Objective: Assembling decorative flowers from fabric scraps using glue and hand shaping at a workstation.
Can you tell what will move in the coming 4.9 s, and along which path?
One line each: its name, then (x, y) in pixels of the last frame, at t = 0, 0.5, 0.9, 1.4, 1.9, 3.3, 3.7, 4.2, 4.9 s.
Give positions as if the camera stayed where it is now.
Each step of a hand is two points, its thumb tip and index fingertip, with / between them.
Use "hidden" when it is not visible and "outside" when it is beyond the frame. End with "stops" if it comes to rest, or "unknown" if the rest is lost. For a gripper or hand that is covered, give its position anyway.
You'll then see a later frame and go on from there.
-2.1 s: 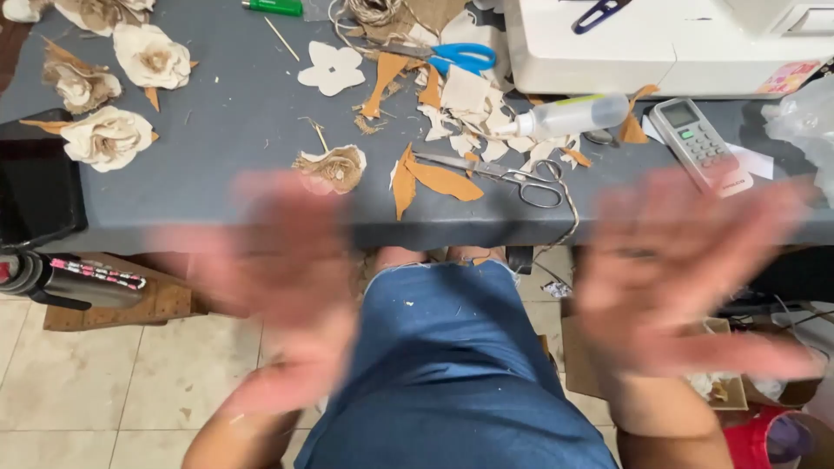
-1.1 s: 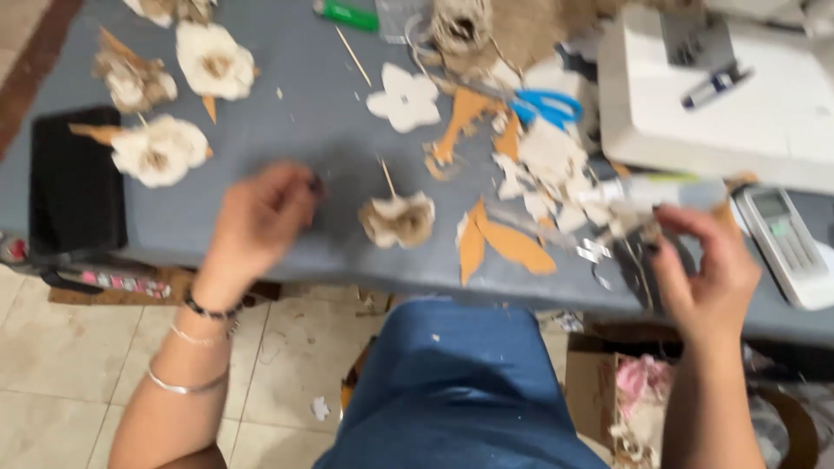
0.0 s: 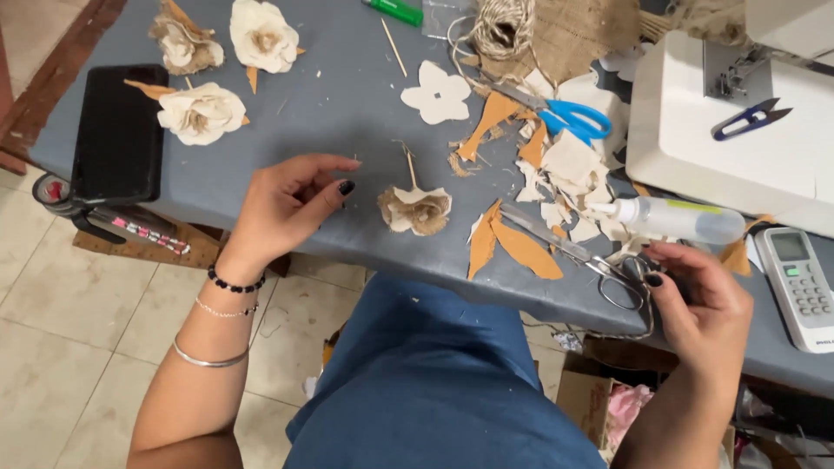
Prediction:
wide orange fabric leaf: (525, 249) (525, 249) (525, 249) (525, 249) (559, 174) (549, 137) (545, 136) (544, 134) (540, 130)
narrow frayed orange fabric leaf: (482, 241) (482, 241) (482, 241) (482, 241) (454, 137) (508, 159) stops
left hand: (341, 186)/(354, 168) (348, 196)/(352, 167) (444, 272)/(450, 267) (437, 133)/(431, 148) (425, 128)/(427, 132) (514, 126)/(548, 63) (515, 130)/(545, 77) (526, 128)/(554, 93) (515, 138)/(546, 90)
right hand: (657, 271)/(661, 248) (669, 270)/(672, 248) (716, 277)/(740, 254) (735, 272)/(740, 261) (576, 156)/(582, 158) (549, 115)/(562, 99) (547, 112)/(561, 105) (557, 108)/(559, 104) (561, 114)/(562, 117)

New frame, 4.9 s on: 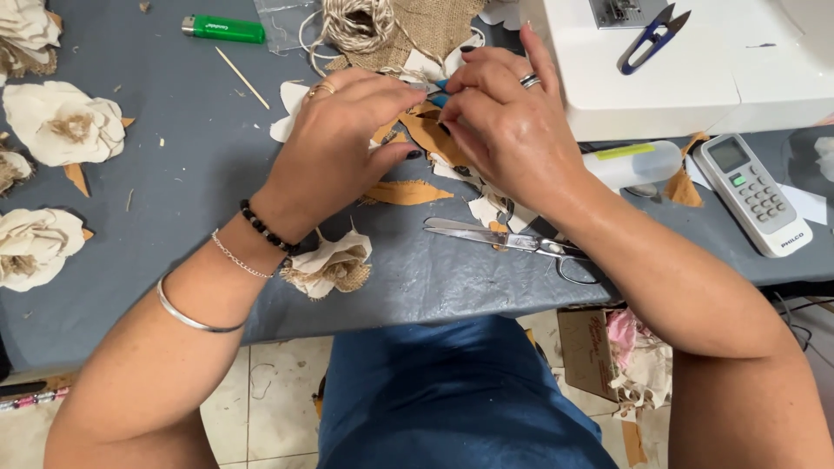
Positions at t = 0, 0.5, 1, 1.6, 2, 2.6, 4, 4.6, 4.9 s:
translucent glue bottle: (628, 164) (628, 164) (628, 164) (628, 164) (595, 165) (752, 111) (565, 57) outside outside
wide orange fabric leaf: (433, 135) (420, 130) (418, 118) (403, 111) (410, 116) (417, 132) (522, 163) (465, 102) (474, 93)
left hand: (409, 152)/(421, 94) (423, 160)/(427, 88) (427, 137)/(437, 103) (402, 107)/(413, 95) (406, 110)/(420, 100) (417, 130)/(436, 121) (528, 159)/(556, 152) (473, 97)/(508, 86) (468, 89)/(496, 75)
right hand: (448, 111)/(450, 115) (440, 114)/(445, 115) (446, 128)/(443, 103) outside/(833, 103) (639, 181)/(630, 136) (784, 150)/outside (689, 191)/(701, 140) outside outside

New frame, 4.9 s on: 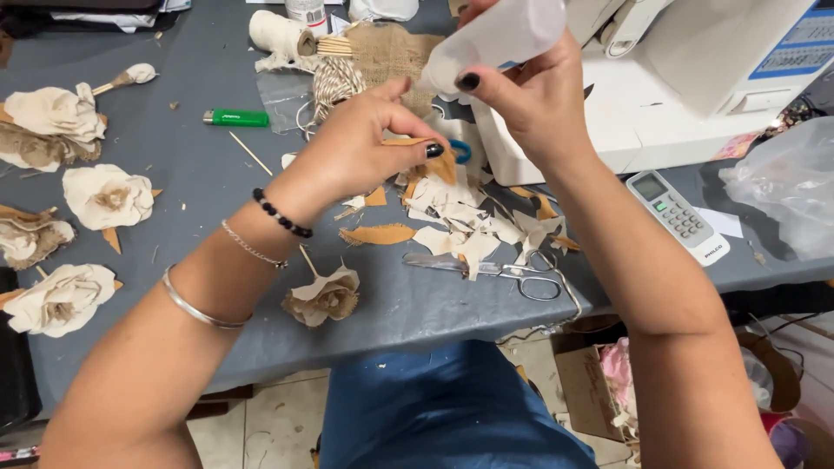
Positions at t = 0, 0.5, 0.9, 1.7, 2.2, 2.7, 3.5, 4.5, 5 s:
translucent glue bottle: (495, 39) (515, 17) (498, 44) (466, 94) (452, 110) (480, 100) (466, 117) (462, 117) (544, 81)
wide orange fabric leaf: (430, 151) (486, 170) (466, 171) (399, 149) (402, 162) (396, 156) (399, 160) (389, 151) (379, 141)
left hand: (428, 149)/(447, 138) (488, 166)/(487, 183) (470, 166)/(475, 170) (386, 154)/(414, 142) (389, 165)/(416, 154) (377, 161)/(410, 146) (380, 170)/(418, 157) (376, 156)/(409, 140) (363, 141)/(389, 128)
right hand: (467, 71)/(475, 19) (469, 32)/(502, 19) (540, 21)/(570, 11) (468, 116)/(475, 65) (448, 136)/(458, 87) (475, 115)/(491, 76) (473, 151)/(489, 86) (463, 141)/(479, 90) (591, 99)/(619, 72)

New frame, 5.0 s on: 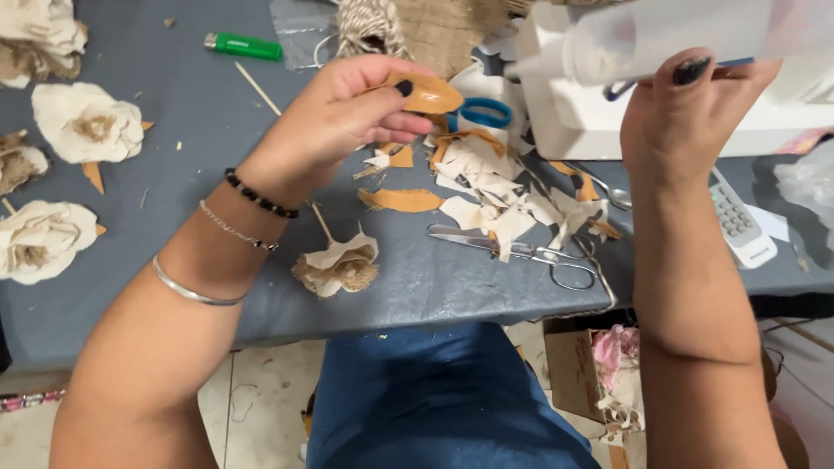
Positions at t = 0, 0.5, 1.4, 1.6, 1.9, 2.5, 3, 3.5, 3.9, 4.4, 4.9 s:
translucent glue bottle: (658, 36) (744, 133) (662, 137) (653, 140) (651, 127) (639, 128) (638, 129) (648, 132) (652, 132) (651, 132) (675, 125)
wide orange fabric leaf: (425, 94) (425, 106) (433, 124) (433, 125) (434, 124) (436, 125) (436, 125) (436, 126) (439, 125) (438, 127) (437, 115)
left hand: (408, 91)/(438, 79) (405, 105)/(440, 86) (413, 121)/(442, 106) (415, 122)/(444, 107) (416, 121)/(445, 108) (416, 120)/(447, 107) (417, 121)/(447, 108) (417, 123)/(448, 108) (418, 122)/(449, 109) (416, 126)/(448, 111) (416, 115)/(449, 96)
right hand: (694, 69)/(725, 40) (768, 122)/outside (624, 150)/(699, 85) (615, 152)/(690, 77) (599, 153)/(697, 65) (602, 171)/(664, 77) (601, 167)/(669, 73) (616, 164)/(674, 83) (612, 163)/(686, 76) (609, 170)/(688, 84) (529, 161)/(539, 106)

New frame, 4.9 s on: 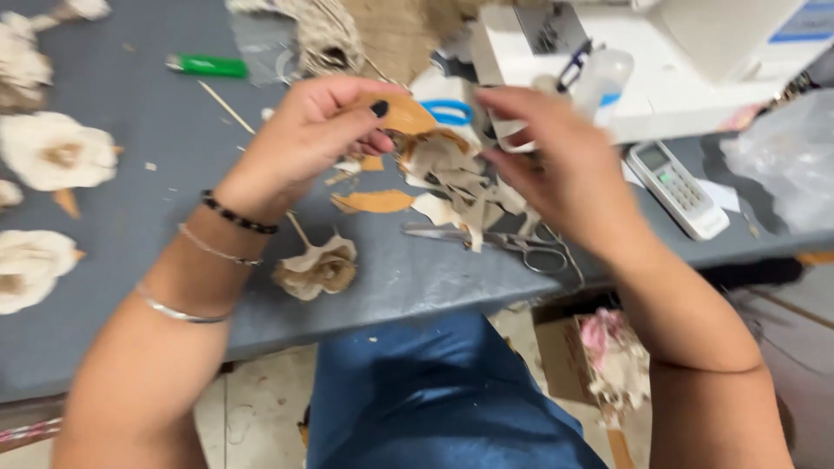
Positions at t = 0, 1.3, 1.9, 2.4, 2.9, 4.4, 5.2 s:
wide orange fabric leaf: (397, 113) (394, 112) (405, 118) (410, 122) (405, 121) (398, 126) (223, 262)
left hand: (377, 114)/(407, 95) (368, 74)/(404, 95) (403, 129)/(406, 101) (403, 131)/(406, 103) (400, 129)/(403, 98) (387, 134)/(408, 90) (214, 262)/(219, 215)
right hand: (485, 149)/(487, 96) (418, 121)/(417, 96) (421, 126)/(424, 91) (428, 125)/(453, 112) (409, 138)/(444, 96) (426, 132)/(420, 139) (391, 269)/(364, 216)

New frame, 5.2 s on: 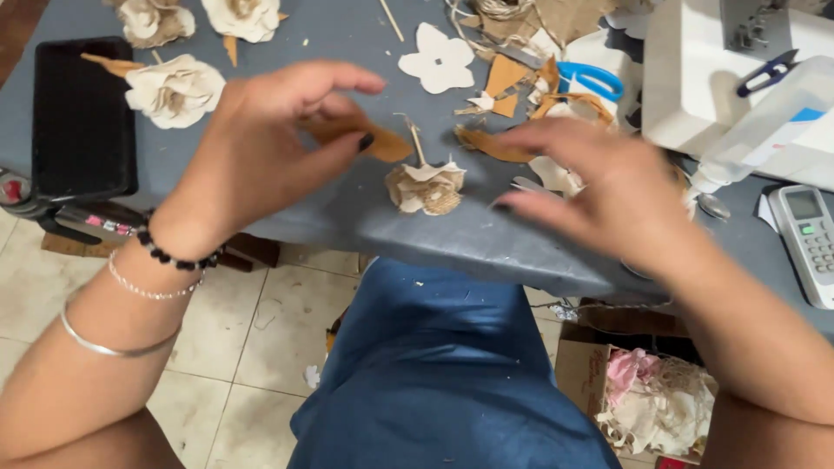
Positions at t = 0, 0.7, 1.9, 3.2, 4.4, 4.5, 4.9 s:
wide orange fabric leaf: (365, 138) hidden (465, 270) (438, 254) (471, 388) (474, 388) (480, 371)
cream and burlap flower on a stick: (425, 186) (439, 251) (466, 293) (469, 301) (488, 422) (487, 422) (474, 399)
left hand: (356, 136)/(380, 92) (399, 195)/(429, 174) (390, 276)/(468, 212) (438, 275)/(426, 272) (465, 396)/(475, 378) (466, 397)/(478, 381) (456, 382)/(468, 363)
right hand: (506, 202)/(500, 143) (447, 262)/(450, 238) (489, 293)/(489, 269) (489, 303)/(485, 269) (478, 395)/(477, 373) (478, 393)/(479, 378) (495, 397)/(486, 360)

